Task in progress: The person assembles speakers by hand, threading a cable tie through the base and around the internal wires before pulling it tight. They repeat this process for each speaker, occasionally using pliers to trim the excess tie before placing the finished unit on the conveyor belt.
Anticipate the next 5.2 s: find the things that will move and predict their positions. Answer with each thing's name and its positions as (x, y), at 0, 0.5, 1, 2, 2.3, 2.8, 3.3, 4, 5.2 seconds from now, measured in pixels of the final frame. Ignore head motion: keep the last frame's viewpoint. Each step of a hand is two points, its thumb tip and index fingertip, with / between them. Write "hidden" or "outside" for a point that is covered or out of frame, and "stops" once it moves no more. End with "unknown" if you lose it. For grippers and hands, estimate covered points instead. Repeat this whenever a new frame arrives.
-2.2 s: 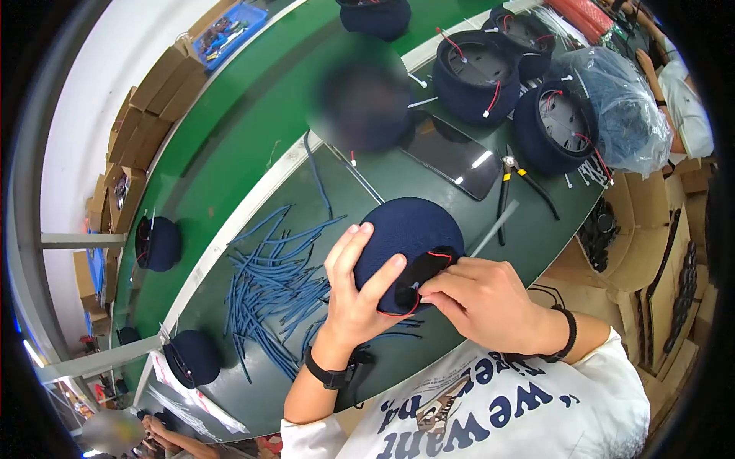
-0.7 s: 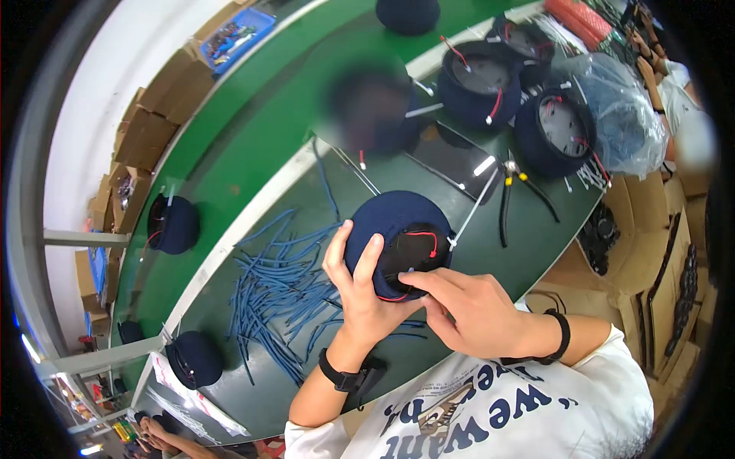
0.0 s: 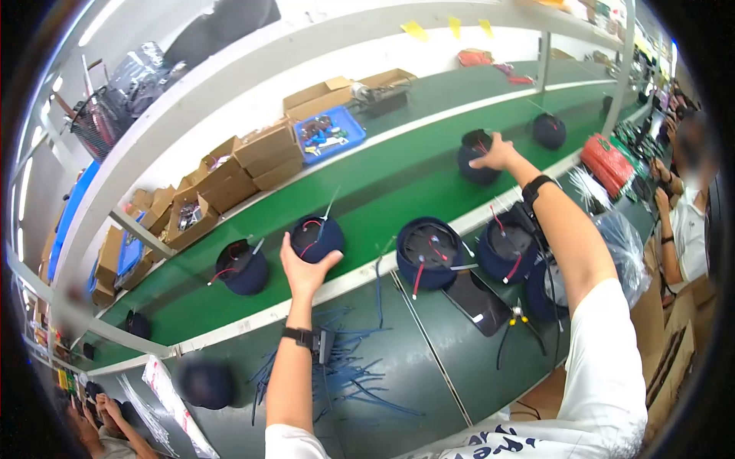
navy fabric-covered speaker: (317, 240) (346, 219) stops
navy fabric-covered speaker: (479, 158) (474, 159) (450, 352) (429, 335) (430, 334) (429, 335) (433, 339) (434, 346) (431, 348)
left hand: (336, 255)/(282, 234) (321, 308)/(292, 284) (444, 403)/(424, 338) (454, 371)/(456, 368) (457, 371)/(457, 368) (459, 374)/(466, 367) (441, 380)/(409, 313) (434, 385)/(421, 316) (411, 383)/(426, 375)
right hand: (470, 165)/(496, 136) (471, 145)/(489, 146) (413, 399)/(430, 391) (483, 361)/(478, 356) (476, 364)/(471, 359) (470, 366)/(468, 366) (472, 354)/(461, 309) (445, 387)/(444, 312) (469, 401)/(479, 372)

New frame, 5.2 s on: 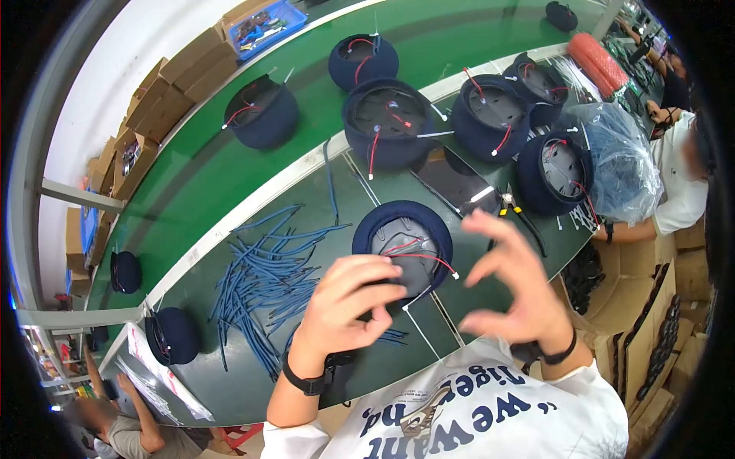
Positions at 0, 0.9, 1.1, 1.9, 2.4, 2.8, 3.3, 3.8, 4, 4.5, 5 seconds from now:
short blue cord: hidden hidden hidden hidden hidden hidden hidden hidden (277, 265) (413, 284) (397, 286)
left hand: (381, 301)/(399, 289) (402, 308)/(374, 199) (401, 298)/(372, 196) (412, 307)/(394, 212) (384, 256)/(388, 222) (397, 299)/(407, 282) (408, 300)/(411, 293) (297, 238)/(296, 232) (288, 255)/(289, 253) (381, 287)/(397, 276) (400, 303)/(387, 280)
right hand: (462, 325)/(472, 282) (439, 293)/(422, 199) (429, 299)/(404, 189) (426, 261)/(422, 245) (424, 240)/(416, 210) (424, 322)/(435, 312) (439, 309)/(446, 307) (454, 287)/(460, 276) (408, 336)/(385, 328) (484, 256)/(441, 239) (407, 285)/(403, 274)

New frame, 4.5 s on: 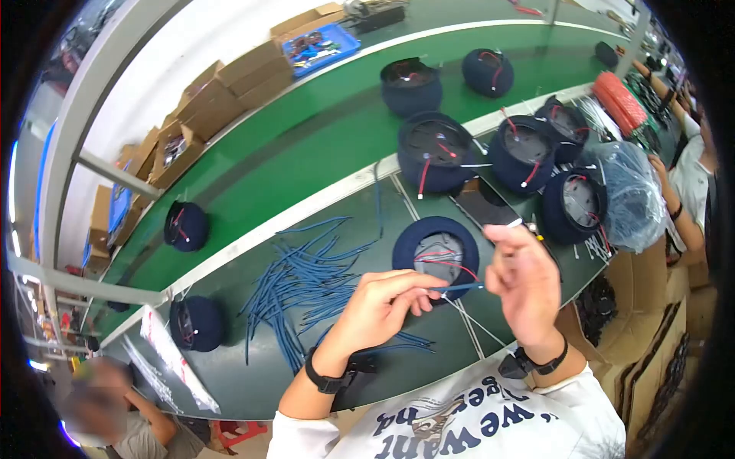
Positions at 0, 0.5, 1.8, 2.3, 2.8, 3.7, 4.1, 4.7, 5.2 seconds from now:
navy fabric-covered speaker: (435, 257) (435, 257) (434, 270) (434, 266) (437, 267) (426, 255) (394, 239) (314, 144) (342, 130)
navy fabric-covered speaker: (411, 87) (411, 87) (411, 87) (411, 87) (411, 87) (411, 87) (411, 87) (488, 69) (436, 112)
short blue cord: (451, 288) (439, 288) (453, 303) (450, 298) (453, 298) (446, 287) (422, 275) hidden hidden
left hand: (423, 289)/(439, 279) (437, 305)/(432, 281) (422, 301)/(411, 303) (440, 301)/(423, 288) (422, 300)/(400, 294) (433, 288)/(425, 288) (420, 284)/(379, 254) (333, 179)/(293, 152) (445, 256)/(386, 165)
right hand: (516, 257)/(482, 245) (447, 287)/(445, 277) (458, 308)/(456, 300) (464, 316)/(460, 296) (465, 321)/(460, 295) (455, 305)/(452, 288) (478, 273)/(475, 260) (488, 78)/(490, 61) (462, 180)/(477, 141)

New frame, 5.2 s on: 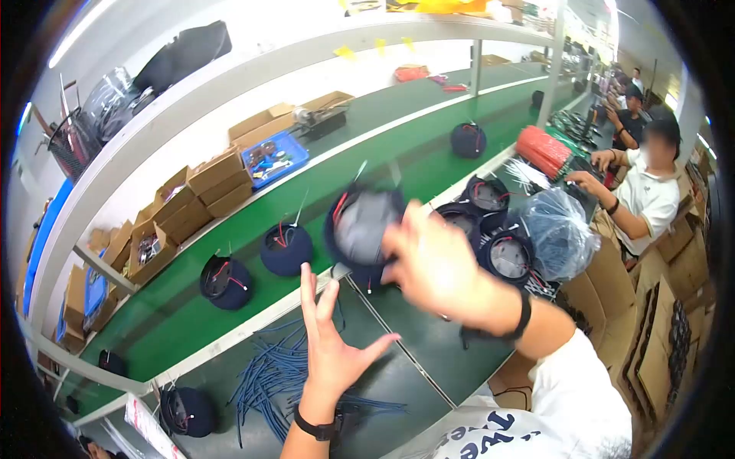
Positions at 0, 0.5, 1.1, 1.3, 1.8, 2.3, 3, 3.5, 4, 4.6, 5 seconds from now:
navy fabric-covered speaker: (366, 226) (397, 355) (389, 326) (388, 326) (386, 329) (386, 328) (387, 331) (381, 333) (383, 336) stops
left hand: (389, 332)/(331, 277) (394, 394)/(383, 350) (423, 366)/(426, 352) (418, 361)/(418, 352) (418, 365)/(417, 359) (416, 362)/(415, 359) (389, 328)/(395, 319) (416, 359)/(415, 347) (396, 377)/(358, 310) (396, 374)/(367, 308) (392, 375)/(378, 333)
right hand: (390, 275)/(396, 245) (442, 329)/(433, 313) (439, 342)/(431, 334) (437, 352)/(431, 345) (429, 359)/(424, 354) (428, 356)/(426, 353) (438, 342)/(438, 342) (437, 348)/(438, 344) (405, 371)/(386, 301) (400, 374)/(380, 302) (401, 370)/(377, 322)

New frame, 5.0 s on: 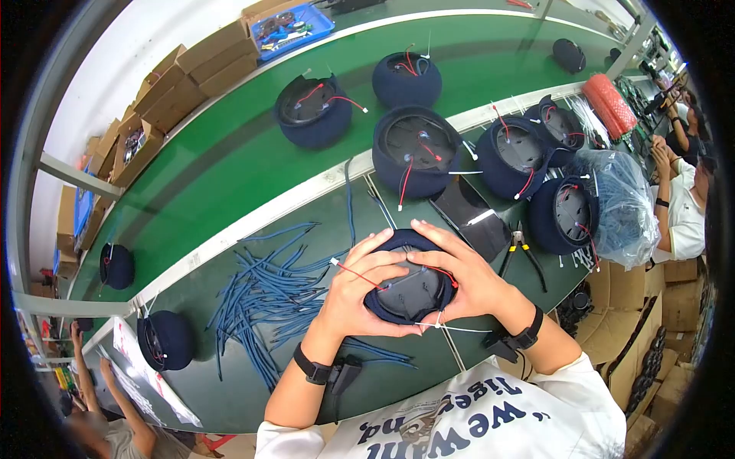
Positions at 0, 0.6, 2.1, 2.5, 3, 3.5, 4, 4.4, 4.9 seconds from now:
navy fabric-covered speaker: (409, 277) (401, 274) (404, 276) (401, 274) (402, 277) (402, 277) (402, 277) (401, 277) (418, 290)
short blue cord: hidden hidden hidden hidden (280, 262) (413, 325) (421, 308) (425, 301) (462, 334)
left hand: (411, 327)/(406, 272) (422, 333)/(435, 321) (409, 329)/(356, 244) (417, 319)/(421, 309) (275, 278)/(274, 276) (391, 342)/(410, 334) (414, 324)/(409, 320) (385, 334)/(346, 286) (414, 343)/(427, 273)
right hand: (424, 323)/(407, 256) (445, 334)/(456, 327) (438, 330)/(448, 310) (442, 320)/(456, 320) (457, 362)/(450, 352) (527, 292)/(479, 310) (424, 321)/(422, 315) (442, 308)/(435, 300) (460, 332)/(461, 321)

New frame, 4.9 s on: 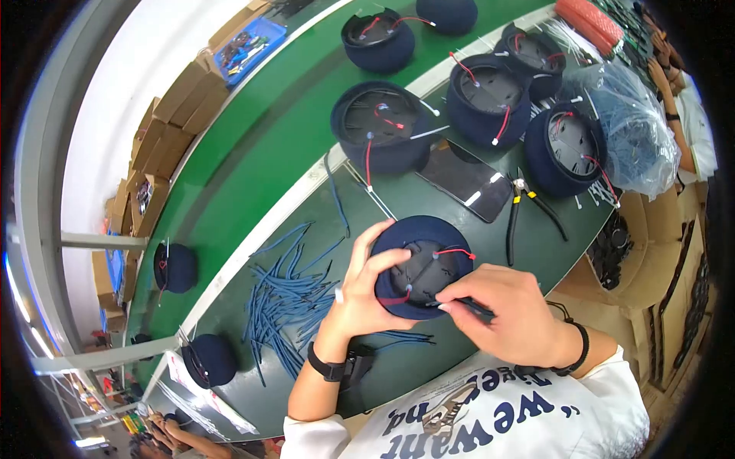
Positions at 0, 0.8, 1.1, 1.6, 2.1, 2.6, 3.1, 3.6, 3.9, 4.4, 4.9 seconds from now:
navy fabric-covered speaker: (420, 266) (384, 256) (378, 254) (334, 242) (266, 156) (288, 125) stops
navy fabric-covered speaker: (378, 41) (378, 41) (378, 41) (378, 41) (412, 16) (344, 53) (407, 304) (396, 261) (402, 256) (398, 251) (398, 251)
short blue cord: (471, 306) (445, 304) (425, 300) (376, 279) (260, 148) (280, 112) stops
left hand: (422, 323)/(410, 250) (388, 281)/(369, 300) (390, 273)/(372, 299) (370, 264)/(295, 268) (288, 170)/(219, 168) (352, 239)/(268, 165) (407, 279)/(417, 249) (455, 304)/(462, 281) (454, 290)/(454, 283) (441, 283)/(442, 278) (441, 285)/(443, 281)
right hand: (451, 309)/(448, 297) (415, 296)/(415, 286) (418, 298)/(415, 287) (454, 265)/(456, 214) (414, 30)/(420, 11) (419, 114)/(424, 76) (496, 259)/(487, 255) (456, 268)/(447, 259) (474, 251)/(464, 248) (466, 267)/(457, 265) (468, 262)/(459, 262)

